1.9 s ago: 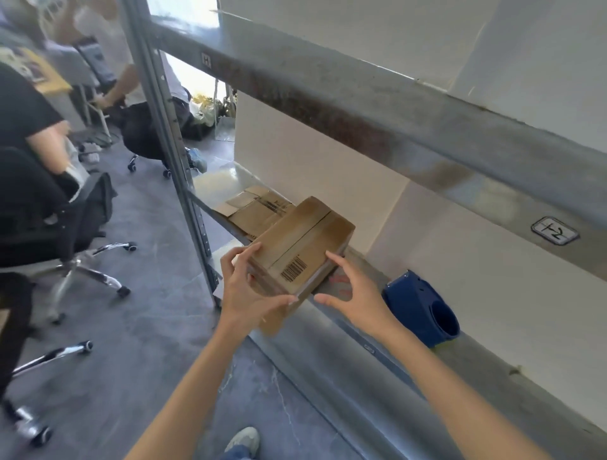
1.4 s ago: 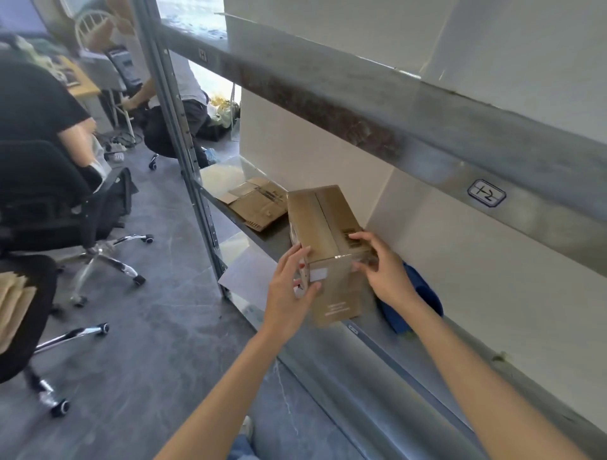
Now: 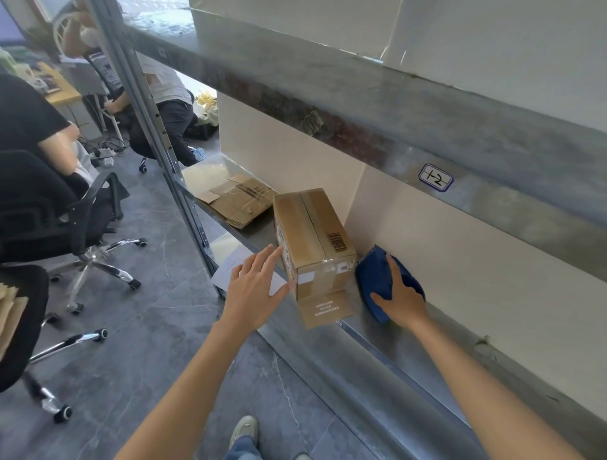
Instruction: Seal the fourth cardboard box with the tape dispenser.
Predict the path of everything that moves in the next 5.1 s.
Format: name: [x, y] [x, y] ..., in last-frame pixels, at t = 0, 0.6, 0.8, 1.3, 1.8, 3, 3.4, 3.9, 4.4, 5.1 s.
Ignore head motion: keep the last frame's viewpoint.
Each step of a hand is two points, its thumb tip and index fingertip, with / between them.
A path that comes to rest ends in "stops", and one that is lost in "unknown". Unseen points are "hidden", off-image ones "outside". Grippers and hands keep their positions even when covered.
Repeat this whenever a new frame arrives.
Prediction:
cardboard box with barcode and white shipping label: [314, 248] [314, 248] [314, 248] [314, 248] [314, 248] [314, 248] [314, 248] [301, 239] [299, 234] [301, 233]
blue tape dispenser: [387, 283] [389, 282] [395, 281] [399, 277] [373, 284] [379, 292] [374, 292] [372, 284] stops
left hand: [291, 278]/[278, 244] [280, 272]/[271, 236] [282, 263]/[277, 231] [338, 248]/[344, 229] [319, 260]/[339, 255] [292, 271]/[298, 254] [289, 273]/[300, 260] [291, 259]/[297, 250] [300, 268]/[297, 254] [299, 263]/[301, 252]
right hand: [373, 292]/[392, 254] [379, 291]/[394, 251] [381, 287]/[395, 252] [393, 300]/[397, 256] [368, 308]/[365, 259] [378, 305]/[363, 262] [373, 304]/[361, 261] [372, 300]/[363, 253] stops

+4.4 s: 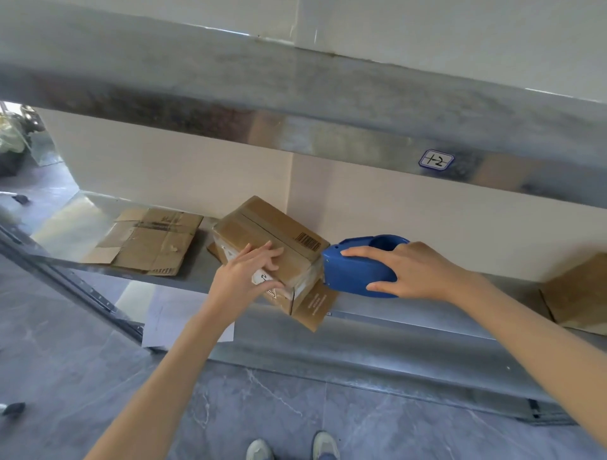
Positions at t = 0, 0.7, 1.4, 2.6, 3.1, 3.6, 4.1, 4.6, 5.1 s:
blue tape dispenser: [366, 267] [357, 263] [374, 267] [432, 245] [409, 247] [361, 257] [349, 257] [361, 253] [361, 253]
left hand: [284, 286]/[272, 274] [276, 281]/[275, 270] [300, 298]/[290, 258] [277, 300]/[269, 271] [277, 301]/[271, 269] [277, 301]/[273, 272] [278, 298]/[272, 271] [286, 296]/[273, 269] [282, 290]/[273, 267]
right hand: [365, 278]/[344, 242] [364, 279]/[345, 242] [369, 276]/[346, 240] [366, 255]/[343, 227] [359, 255]/[332, 227] [327, 269]/[306, 239] [331, 270]/[332, 238] [318, 261]/[313, 230] [297, 276]/[285, 249]

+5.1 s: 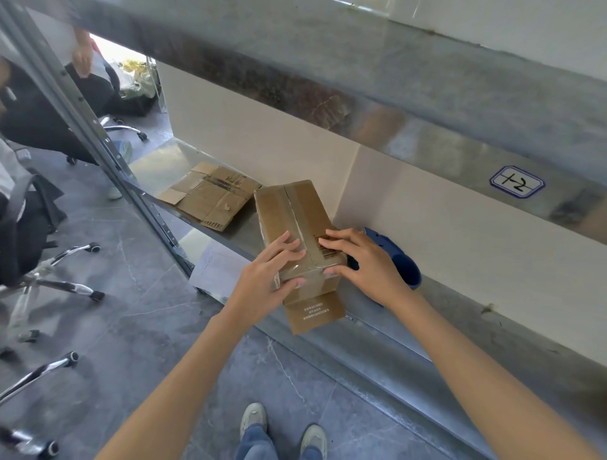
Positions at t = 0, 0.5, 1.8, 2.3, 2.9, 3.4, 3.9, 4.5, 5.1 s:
left hand: [304, 278]/[303, 252] [301, 281]/[302, 250] [271, 273]/[298, 250] [279, 268]/[299, 252] [301, 269]/[302, 250] [309, 274]/[300, 254] [302, 279]/[301, 251] [299, 284]/[301, 249] [275, 228]/[277, 185]
right hand: [325, 269]/[321, 239] [335, 270]/[322, 236] [351, 262]/[323, 239] [341, 246]/[326, 238] [322, 264]/[323, 242] [313, 269]/[324, 243] [326, 274]/[323, 242] [329, 274]/[322, 244] [364, 258]/[351, 229]

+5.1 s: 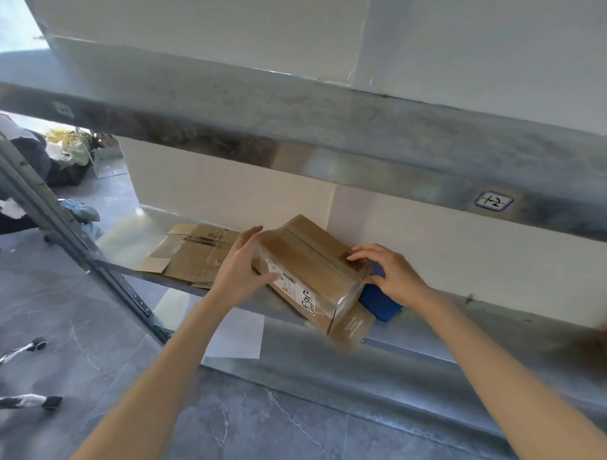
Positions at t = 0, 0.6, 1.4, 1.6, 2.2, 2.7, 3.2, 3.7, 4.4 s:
cardboard box with barcode and white shipping label: [311, 277] [311, 276] [296, 273] [300, 272] [297, 272] [296, 272] [298, 272] [301, 273] [297, 257]
left hand: [280, 273]/[273, 232] [292, 283]/[281, 243] [273, 278]/[262, 240] [282, 290]/[271, 236] [259, 283]/[267, 244] [278, 289]/[268, 244] [275, 288]/[268, 242] [266, 293]/[253, 244] [259, 292]/[246, 250]
right hand: [365, 281]/[348, 257] [323, 311]/[353, 245] [323, 303]/[349, 248] [309, 297]/[351, 245] [315, 301]/[342, 246] [307, 296]/[342, 250] [314, 296]/[349, 253] [321, 309]/[361, 266] [319, 301]/[354, 257]

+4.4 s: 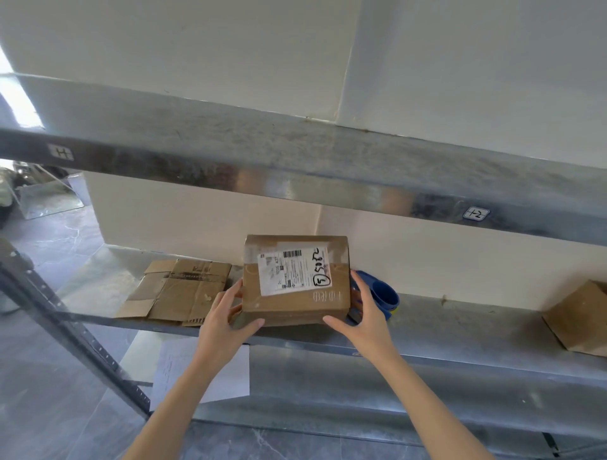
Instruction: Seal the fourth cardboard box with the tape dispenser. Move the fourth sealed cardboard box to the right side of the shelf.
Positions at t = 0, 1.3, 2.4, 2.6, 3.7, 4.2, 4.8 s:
cardboard box with barcode and white shipping label: [297, 280] [300, 301] [293, 280] [312, 271] [523, 310] stops
left hand: [263, 321]/[244, 279] [260, 335]/[242, 281] [269, 290]/[244, 247] [292, 290]/[265, 235] [543, 318]/[524, 275] [538, 318]/[519, 281] [522, 302]/[500, 267]
right hand: [324, 320]/[349, 274] [348, 281]/[351, 271] [327, 305]/[349, 250] [344, 305]/[371, 248] [600, 334]/outside [603, 318]/outside [582, 289]/[573, 270]

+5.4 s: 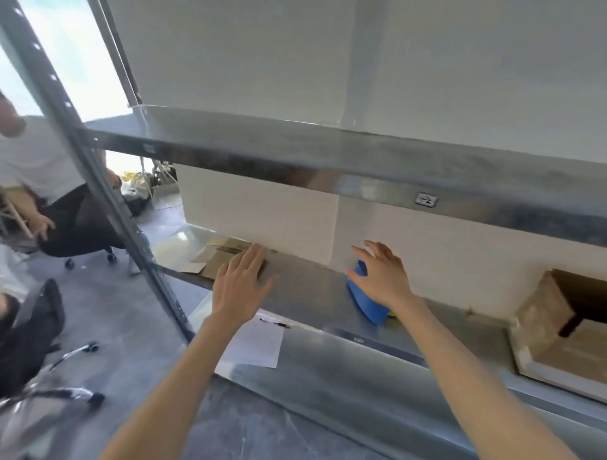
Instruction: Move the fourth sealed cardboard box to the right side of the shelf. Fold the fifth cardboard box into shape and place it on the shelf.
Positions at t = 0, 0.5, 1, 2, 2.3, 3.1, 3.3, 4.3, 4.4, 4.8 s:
small worn cardboard box: [216, 258] [216, 258] [229, 263] [266, 251] [303, 258] [301, 264] stops
left hand: [274, 273]/[264, 245] [211, 260]/[201, 239] [209, 261]/[200, 244] [250, 259]/[243, 220] [281, 274]/[278, 229] [289, 267]/[277, 237] [286, 250]/[277, 229] [285, 258]/[287, 239] [284, 258]/[285, 240] [282, 258]/[282, 228]
right hand: [348, 267]/[353, 245] [256, 254]/[267, 232] [240, 265]/[255, 247] [278, 256]/[309, 232] [315, 268]/[330, 252] [311, 266]/[328, 259] [305, 265]/[323, 258] [294, 260]/[321, 235] [301, 258]/[322, 236] [311, 265]/[324, 238]

